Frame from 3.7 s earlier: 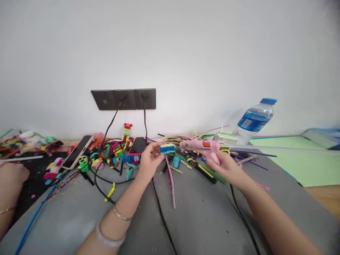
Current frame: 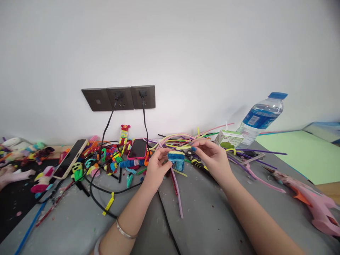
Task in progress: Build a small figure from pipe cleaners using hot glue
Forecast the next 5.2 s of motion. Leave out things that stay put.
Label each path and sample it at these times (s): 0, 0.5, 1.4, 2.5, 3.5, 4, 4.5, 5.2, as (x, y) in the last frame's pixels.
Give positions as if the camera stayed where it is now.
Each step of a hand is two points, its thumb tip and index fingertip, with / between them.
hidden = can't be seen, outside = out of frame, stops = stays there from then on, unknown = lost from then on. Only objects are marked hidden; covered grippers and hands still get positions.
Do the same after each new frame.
blue and yellow pipe cleaner figure: (176, 156) (178, 156) (179, 157) (171, 155) (169, 154) (174, 158) stops
short pale yellow pipe cleaner piece: (184, 148) (210, 132) (181, 153) (175, 152) (173, 153) (178, 157) stops
left hand: (174, 162)/(171, 152) (174, 163)/(172, 152) (177, 163)/(174, 151) (171, 154)/(168, 146) (168, 152)/(166, 147) (171, 154)/(170, 150) stops
right hand: (194, 146)/(193, 147) (216, 136)/(218, 136) (192, 151)/(189, 153) (211, 138)/(207, 134) (212, 139)/(212, 129) (185, 161)/(180, 149) (182, 164)/(178, 152) (185, 160)/(182, 148)

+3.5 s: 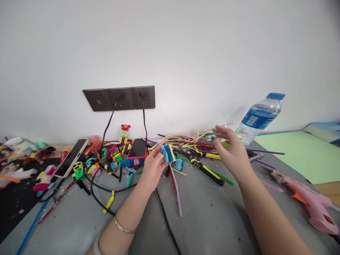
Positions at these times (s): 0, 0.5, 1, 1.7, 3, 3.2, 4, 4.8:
blue and yellow pipe cleaner figure: (168, 154) (173, 157) stops
short pale yellow pipe cleaner piece: (172, 152) (177, 156) stops
left hand: (167, 151)/(166, 146) (170, 154)/(170, 150) stops
right hand: (211, 138)/(211, 129) (184, 160)/(179, 148) (181, 163)/(177, 151) (184, 159)/(181, 147) (182, 160)/(178, 150) stops

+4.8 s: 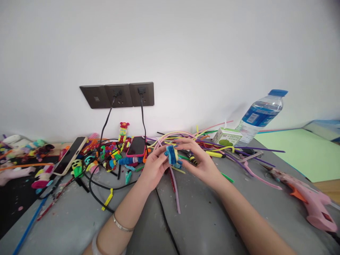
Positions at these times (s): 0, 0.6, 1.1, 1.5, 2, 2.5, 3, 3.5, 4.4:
blue and yellow pipe cleaner figure: (172, 155) (170, 153) (160, 147) (155, 145) (150, 144) (152, 145) (157, 146) (174, 155) (186, 171)
short pale yellow pipe cleaner piece: (176, 154) (174, 151) (163, 146) (159, 144) (153, 143) (155, 144) (161, 144) (178, 154) (191, 172)
short pale yellow pipe cleaner piece: (179, 170) (179, 170) (179, 170) hidden hidden hidden hidden hidden (191, 148)
left hand: (170, 152)/(170, 146) (168, 150)/(167, 145) (156, 145)/(156, 141) (150, 144)/(152, 136) (148, 144)/(150, 134) (149, 145)/(151, 134) (155, 145)/(154, 142) (170, 153)/(169, 145) (185, 167)/(185, 159)
right hand: (180, 159)/(175, 150) (207, 140)/(193, 136) (184, 157)/(174, 156) (178, 168)/(170, 166) (177, 174)/(170, 168) (180, 168)/(172, 163) (176, 165)/(179, 168) (179, 170)/(177, 172) (188, 150)/(189, 149)

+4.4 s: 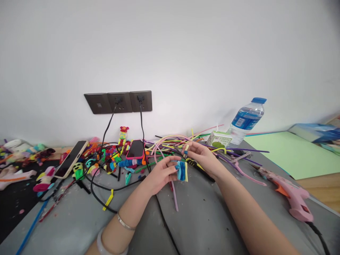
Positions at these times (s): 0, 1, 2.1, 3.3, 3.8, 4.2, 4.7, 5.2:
blue and yellow pipe cleaner figure: (182, 171) (175, 157) stops
short pale yellow pipe cleaner piece: (186, 149) (179, 152) (174, 151) (173, 155) stops
left hand: (181, 167)/(181, 159) (174, 159)/(170, 152) (173, 159)/(169, 150) (172, 159)/(170, 152) stops
right hand: (183, 151)/(184, 150) (185, 148)/(185, 149) (180, 151)/(182, 153) (178, 151)/(178, 152) (183, 147)/(182, 151) (191, 142)/(191, 147) (229, 127)/(235, 138) (203, 138)/(199, 139)

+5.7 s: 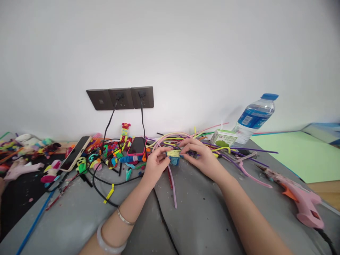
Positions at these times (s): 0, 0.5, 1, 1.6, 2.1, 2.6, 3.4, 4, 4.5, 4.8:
blue and yellow pipe cleaner figure: (174, 154) (176, 155) (177, 170) stops
left hand: (172, 158)/(171, 150) (172, 159)/(173, 152) (180, 169)/(179, 160) (178, 164)/(176, 160) (175, 160)/(177, 160) (171, 159)/(173, 160) (166, 155)/(164, 161) (164, 151)/(164, 147) (174, 163)/(179, 161) (168, 155)/(168, 155)
right hand: (181, 153)/(181, 156) (197, 139)/(195, 141) (183, 155)/(182, 157) (176, 158)/(174, 160) (176, 157)/(173, 155) (176, 156)/(172, 153) (176, 155)/(172, 153) (179, 152)/(173, 153) (177, 162)/(165, 176) (188, 156)/(165, 164)

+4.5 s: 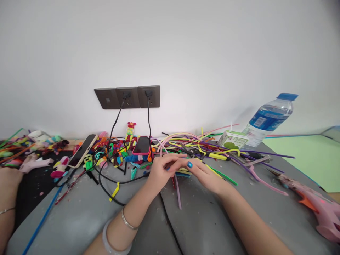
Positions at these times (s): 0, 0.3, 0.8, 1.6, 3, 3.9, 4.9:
left hand: (180, 163)/(186, 162) (174, 155)/(175, 156) (120, 131)/(120, 136) (112, 130)/(120, 126) (160, 146)/(176, 147) (174, 158)/(187, 157) (195, 172)/(197, 175)
right hand: (186, 163)/(171, 177) (197, 158)/(172, 165) (245, 134)/(214, 155) (245, 133)/(218, 150) (271, 144)/(264, 190) (219, 141)/(213, 174) (192, 152)/(183, 166)

